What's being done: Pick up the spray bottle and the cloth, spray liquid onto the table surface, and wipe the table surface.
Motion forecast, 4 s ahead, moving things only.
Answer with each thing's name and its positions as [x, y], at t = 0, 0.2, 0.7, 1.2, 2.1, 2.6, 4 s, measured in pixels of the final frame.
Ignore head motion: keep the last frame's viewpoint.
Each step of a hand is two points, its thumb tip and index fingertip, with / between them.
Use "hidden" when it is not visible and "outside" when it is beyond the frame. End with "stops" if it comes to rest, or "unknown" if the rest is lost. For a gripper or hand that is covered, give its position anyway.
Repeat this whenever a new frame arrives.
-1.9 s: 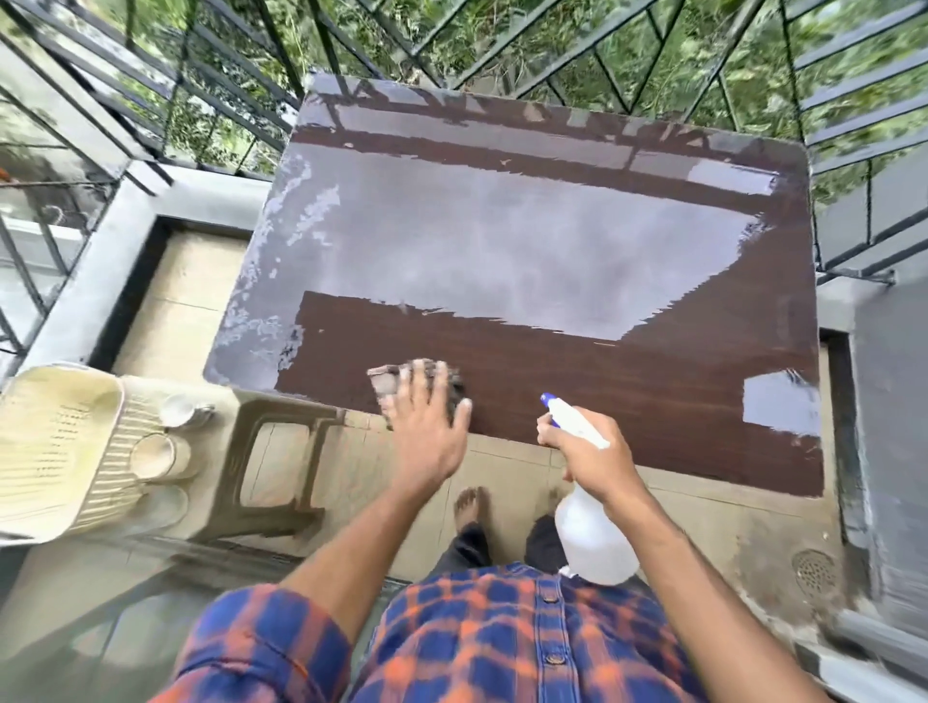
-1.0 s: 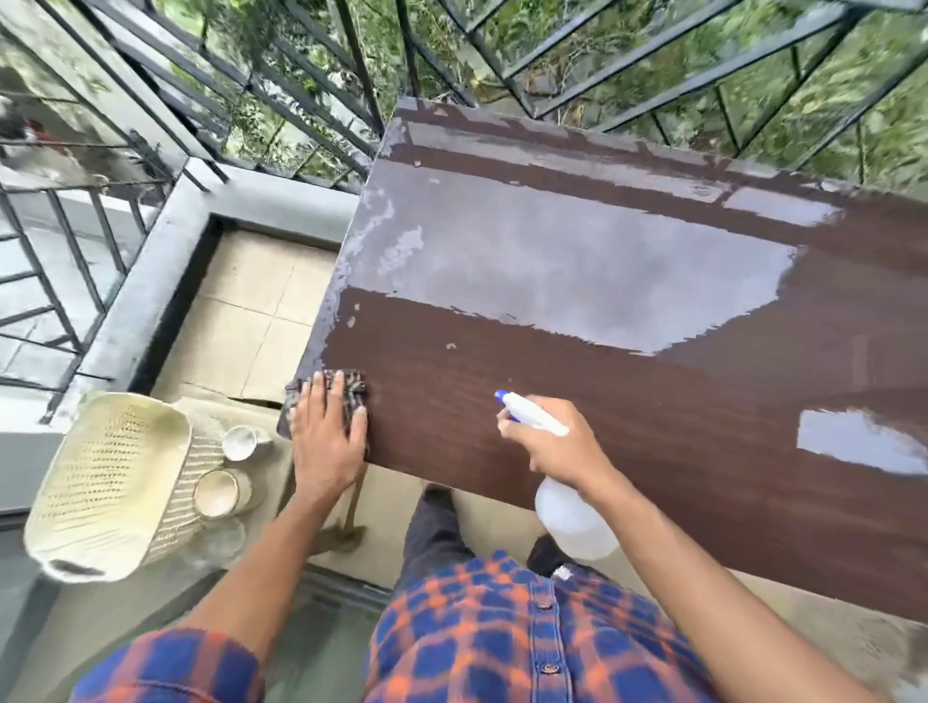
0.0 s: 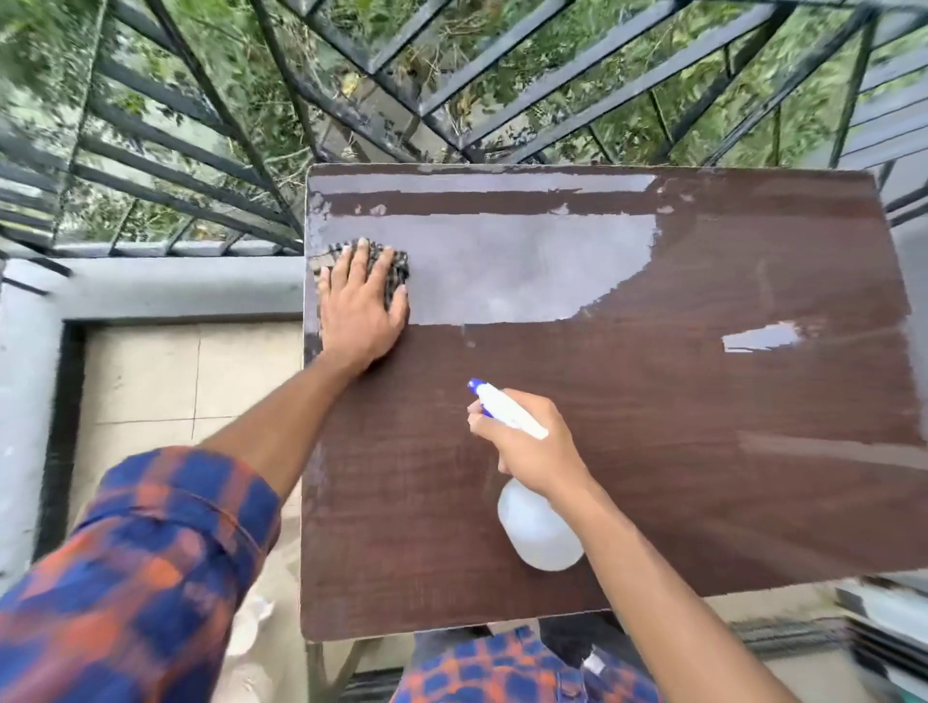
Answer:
checkered cloth: [360, 270] [358, 204] [348, 191] [334, 330] [400, 586] [641, 530] [393, 246]
white spray bottle with blue nozzle: [535, 503] [526, 460] [507, 433] [507, 534] [698, 692] [792, 680] [628, 427]
left hand: [399, 290]/[384, 254] [397, 221]/[380, 189] [385, 210]/[366, 179] [359, 351]/[344, 317] [458, 573]/[415, 549] [695, 584]/[684, 536] [449, 249]/[410, 225]
right hand: [477, 419]/[471, 421] [478, 380]/[473, 383] [459, 355]/[454, 356] [445, 452]/[441, 455] [607, 612]/[603, 616] [726, 579]/[730, 586] [567, 349]/[562, 350]

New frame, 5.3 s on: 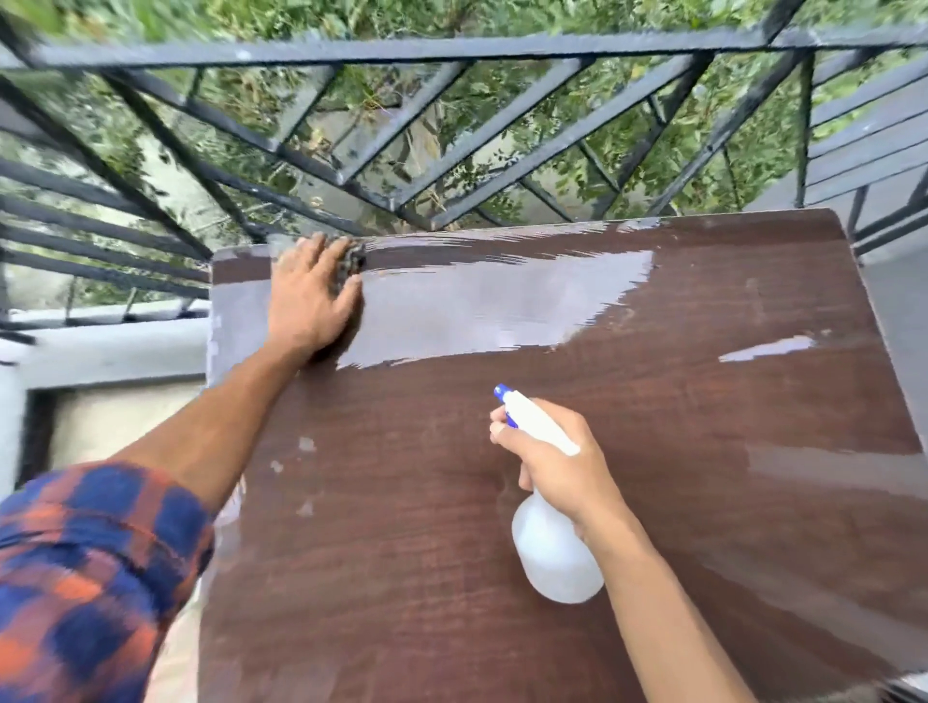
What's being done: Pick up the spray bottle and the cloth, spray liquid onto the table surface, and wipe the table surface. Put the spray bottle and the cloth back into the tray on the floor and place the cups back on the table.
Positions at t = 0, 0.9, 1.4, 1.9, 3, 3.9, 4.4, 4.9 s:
checkered cloth: [319, 257] [531, 408] [250, 564] [473, 551] [492, 603] outside outside outside
white spray bottle with blue nozzle: [554, 523] [639, 673] outside outside outside outside outside outside
left hand: [354, 279]/[339, 250] [554, 483]/[563, 435] [305, 600]/[263, 568] [511, 653]/[513, 598] outside/[535, 642] outside outside outside
right hand: [499, 428]/[495, 426] [575, 575]/[572, 574] outside outside outside outside outside outside

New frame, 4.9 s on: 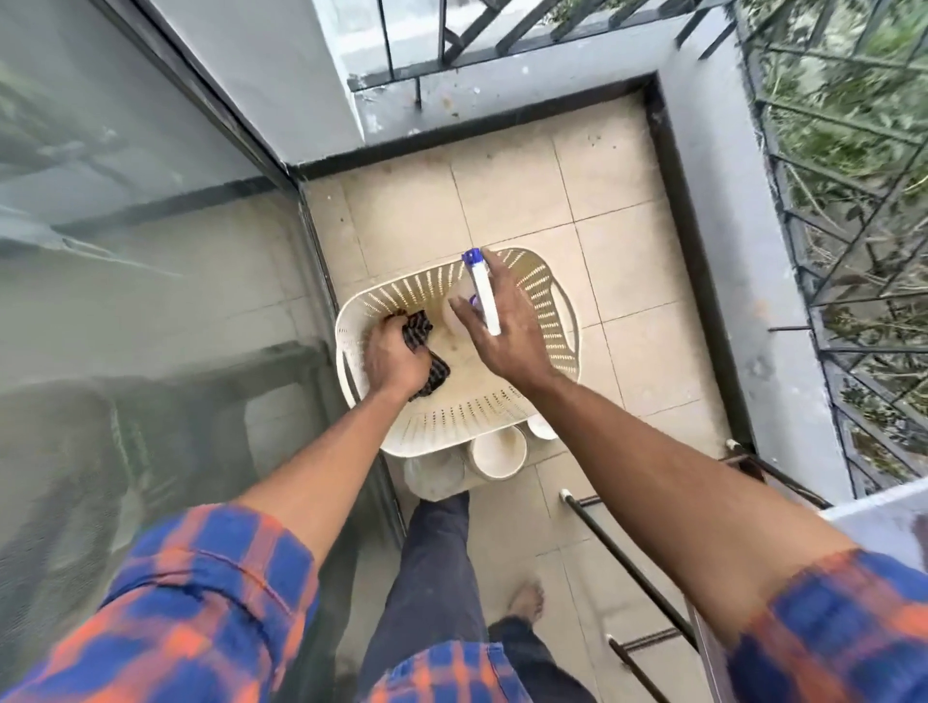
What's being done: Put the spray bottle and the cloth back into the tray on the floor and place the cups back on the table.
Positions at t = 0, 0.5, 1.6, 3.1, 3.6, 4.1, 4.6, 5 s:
cream cup: [497, 451] [497, 451] [507, 460] outside outside outside outside outside
small white cup with handle: [542, 428] [542, 428] [542, 415] outside outside outside outside outside
left hand: [420, 347]/[408, 322] [459, 399]/[463, 384] [515, 496]/[515, 493] outside outside outside [869, 621]/[856, 621] [480, 565]/[469, 560]
right hand: [455, 296]/[485, 254] [552, 383]/[549, 373] [534, 446]/[546, 394] outside outside outside outside [766, 627]/[750, 613]

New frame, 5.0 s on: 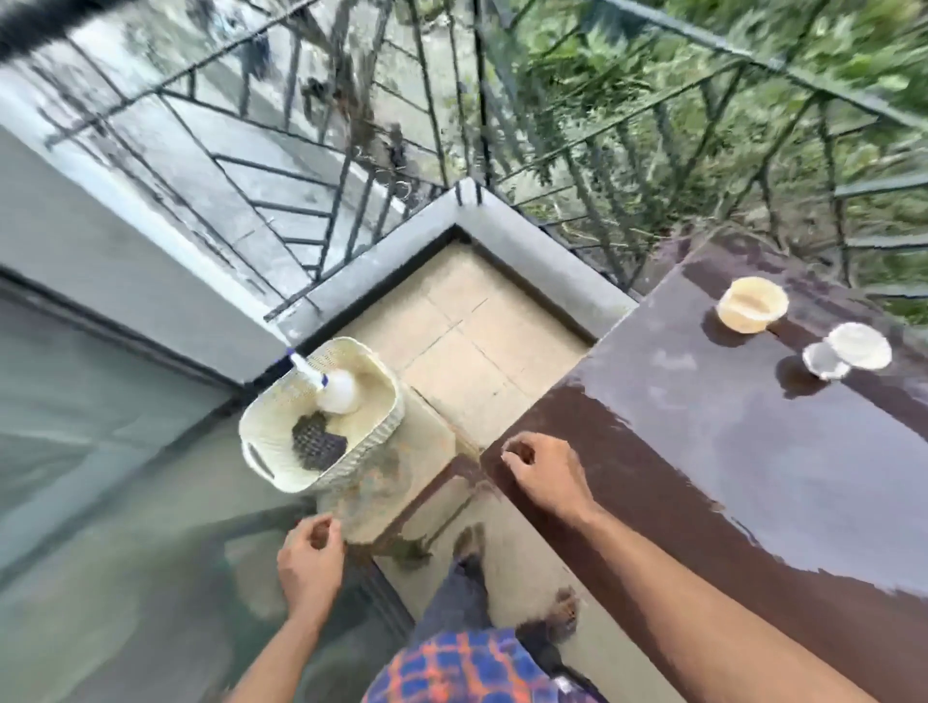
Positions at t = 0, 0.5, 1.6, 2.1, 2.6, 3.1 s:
clear drinking glass: hidden [339, 511] [339, 492] [639, 430] [921, 420] outside
clear drinking glass: hidden [367, 466] [437, 442] [848, 548] outside outside
left hand: [341, 524]/[338, 527] [358, 531]/[312, 519] [368, 498]/[315, 475] [686, 470]/[651, 424] outside outside
right hand: [504, 457]/[501, 457] [372, 495]/[383, 446] [404, 468]/[451, 423] [802, 556]/[879, 523] outside outside

